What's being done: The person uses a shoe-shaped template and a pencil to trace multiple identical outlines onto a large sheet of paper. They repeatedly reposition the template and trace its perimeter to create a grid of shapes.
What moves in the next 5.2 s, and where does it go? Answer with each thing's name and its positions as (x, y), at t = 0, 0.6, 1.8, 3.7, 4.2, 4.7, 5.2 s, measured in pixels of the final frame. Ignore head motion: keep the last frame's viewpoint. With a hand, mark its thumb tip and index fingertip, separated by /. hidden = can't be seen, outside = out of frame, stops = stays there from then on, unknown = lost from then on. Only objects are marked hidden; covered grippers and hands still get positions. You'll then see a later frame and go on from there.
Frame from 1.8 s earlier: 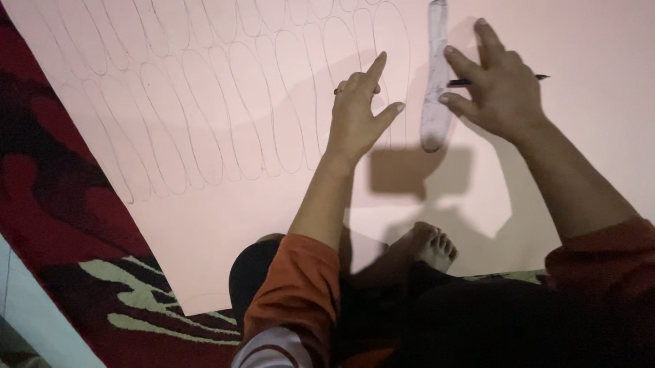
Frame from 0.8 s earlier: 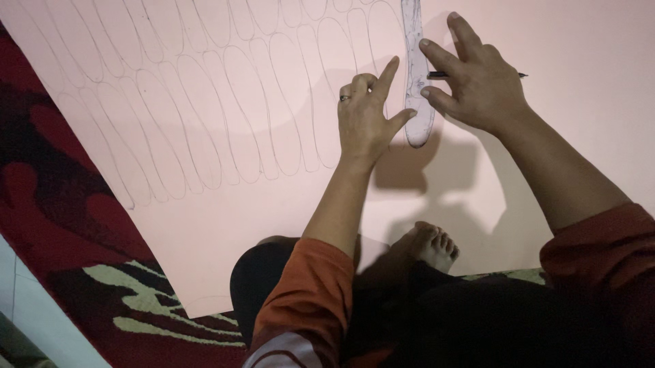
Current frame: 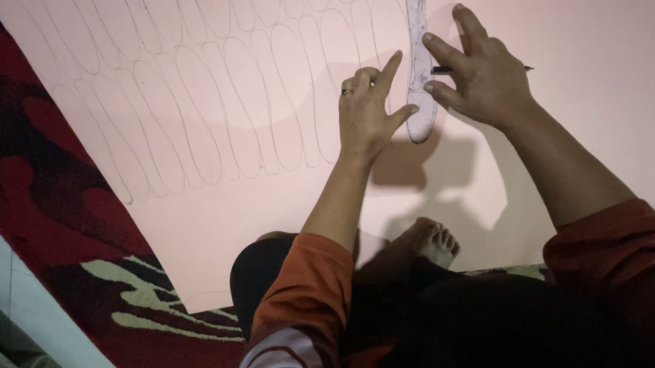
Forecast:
white shoe-shaped template: (420, 64) (418, 63) (417, 64) (411, 44) (421, 61) stops
black pencil: (482, 70) (480, 69) (478, 69) hidden outside (448, 141) (437, 156)
left hand: (418, 111)/(397, 53) (416, 111)/(395, 53) (410, 117)/(404, 57) (415, 86)/(409, 39) (412, 76)/(403, 21) (402, 77)/(407, 23) (405, 75)/(412, 16)

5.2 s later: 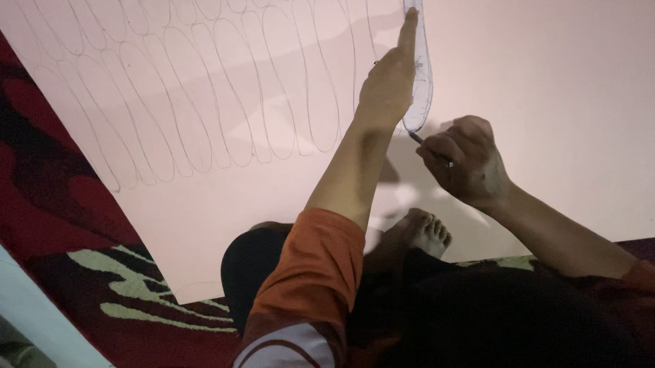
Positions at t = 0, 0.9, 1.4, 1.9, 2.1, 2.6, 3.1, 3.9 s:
white shoe-shaped template: (420, 53) (460, 42) (454, 75) (427, 53) (427, 52) (435, 50) stops
black pencil: (430, 148) (492, 72) (482, 68) (494, 59) (494, 60) (501, 61) stops
left hand: (401, 67)/(408, 7) (393, 97)/(355, 37) (382, 105)/(378, 70) (385, 101)/(383, 61) (386, 96)/(380, 56) (427, 84)/(417, 10) (428, 103)/(425, 11) (431, 99)/(428, 9)
right hand: (420, 153)/(430, 146) (451, 84)/(442, 71) (452, 78)/(474, 47) (432, 78)/(440, 24) (431, 76)/(439, 22) (436, 75)/(446, 18) (440, 75)/(449, 16) (441, 78)/(452, 20)

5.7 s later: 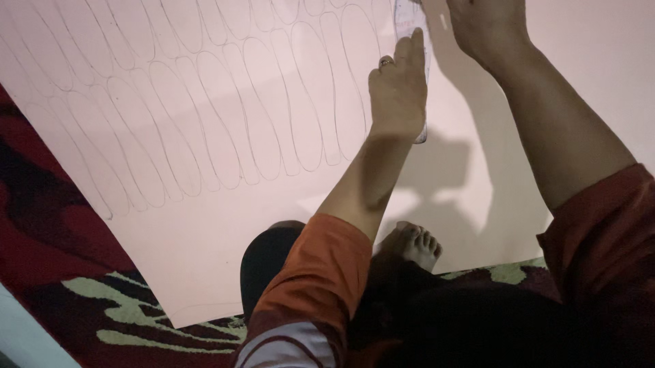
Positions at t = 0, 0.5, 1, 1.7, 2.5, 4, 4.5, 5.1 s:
white shoe-shaped template: (420, 59) (421, 63) (421, 69) (422, 74) (415, 74) (440, 64) (432, 65) (449, 39)
black pencil: hidden (465, 54) (449, 154) (442, 151) (436, 63) (308, 165) (348, 131) (421, 70)
left hand: (407, 99)/(411, 32) (397, 91)/(408, 27) (398, 82)/(406, 27) (397, 85)/(405, 31) (409, 43)/(406, 42) (454, 128)/(448, 79) (454, 119)/(440, 72) (442, 121)/(439, 87)
right hand: outside/(454, 1) (463, 56)/(463, 61) (437, 156)/(447, 152) (429, 151)/(438, 150) (432, 63)/(430, 64) (304, 176)/(293, 167) (341, 134)/(333, 128) (412, 76)/(410, 65)

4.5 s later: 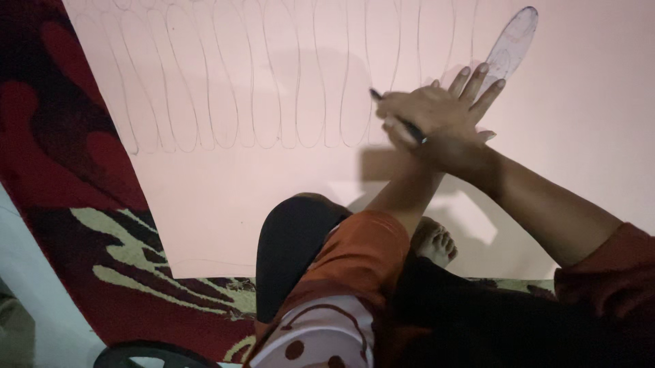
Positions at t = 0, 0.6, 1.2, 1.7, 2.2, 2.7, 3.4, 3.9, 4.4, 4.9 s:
white shoe-shaped template: (496, 66) (515, 45) (461, 42) (459, 45) (450, 50) (453, 49) (512, 44) (495, 48) (498, 57) (502, 59)
black pencil: (398, 116) (489, 67) (530, 132) (486, 156) (483, 158) (480, 141) (550, 68) (541, 101) (546, 110) (549, 111)
left hand: (505, 127)/(503, 75) (485, 128)/(491, 92) (454, 96)/(468, 51) (451, 93)/(465, 48) (450, 94)/(465, 48) (426, 86)/(459, 47) (467, 40)/outside (469, 64)/(487, 2) (478, 80)/(504, 7) (481, 81)/(509, 6)
right hand: (390, 118)/(384, 109) (478, 72)/(478, 60) (520, 123)/(513, 120) (475, 154)/(475, 144) (470, 157)/(470, 148) (485, 141)/(475, 132) (520, 82)/(521, 85) (491, 110)/(503, 65) (491, 122)/(504, 76) (494, 122)/(505, 77)

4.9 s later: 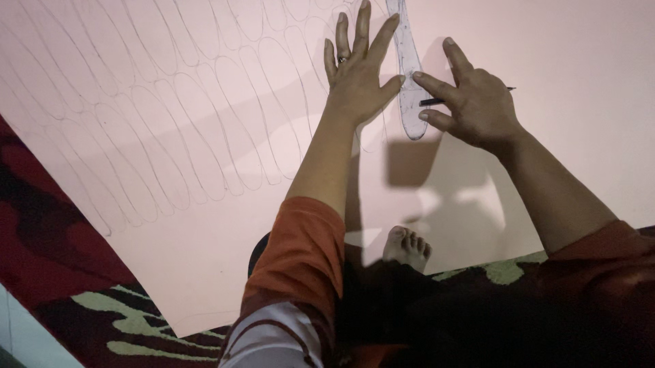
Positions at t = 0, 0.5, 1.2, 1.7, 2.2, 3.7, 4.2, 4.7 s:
black pencil: (467, 96) (469, 96) (469, 96) (469, 96) (470, 96) (426, 26) hidden hidden
left hand: (399, 86)/(395, 17) (401, 83)/(397, 17) (405, 95)/(385, 8) (405, 95)/(401, 22) (406, 95)/(403, 26) (431, 102)/(430, 63) (408, 80)/(396, 23) (402, 94)/(397, 24)
right hand: (423, 119)/(417, 77) (421, 119)/(421, 77) (424, 117)/(421, 77) (424, 118)/(420, 76) (424, 118)/(420, 77) (419, 30)/(428, 33) unknown

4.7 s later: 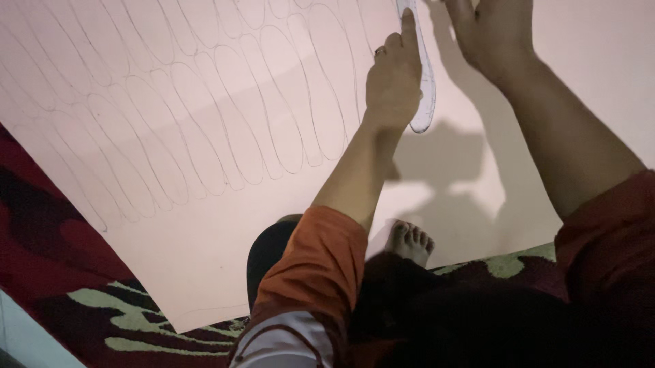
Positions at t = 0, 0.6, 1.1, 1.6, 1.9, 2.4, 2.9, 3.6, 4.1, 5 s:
white shoe-shaped template: (422, 55) (422, 58) (422, 61) (413, 54) (463, 69) (461, 70) (439, 53) (439, 52) (440, 53) (440, 47)
black pencil: hidden (448, 148) (445, 127) (453, 90) (520, 66) (509, 77) (497, 41) (497, 39) (496, 39) outside
left hand: (404, 85)/(401, 13) (418, 92)/(406, 9) (418, 98)/(412, 31) (392, 43)/outside (395, 42)/outside (425, 78)/(420, 19) (432, 81)/(414, 2) (425, 68)/outside (433, 92)/(415, 8) (441, 92)/(434, 27)
right hand: outside/(457, 8) (436, 147)/(444, 146) (433, 128)/(439, 131) (428, 91)/(402, 82) (469, 70)/(494, 65) (460, 94)/(475, 36) (440, 70)/(440, 18) (441, 69)/(441, 16) (439, 67)/(442, 16) outside

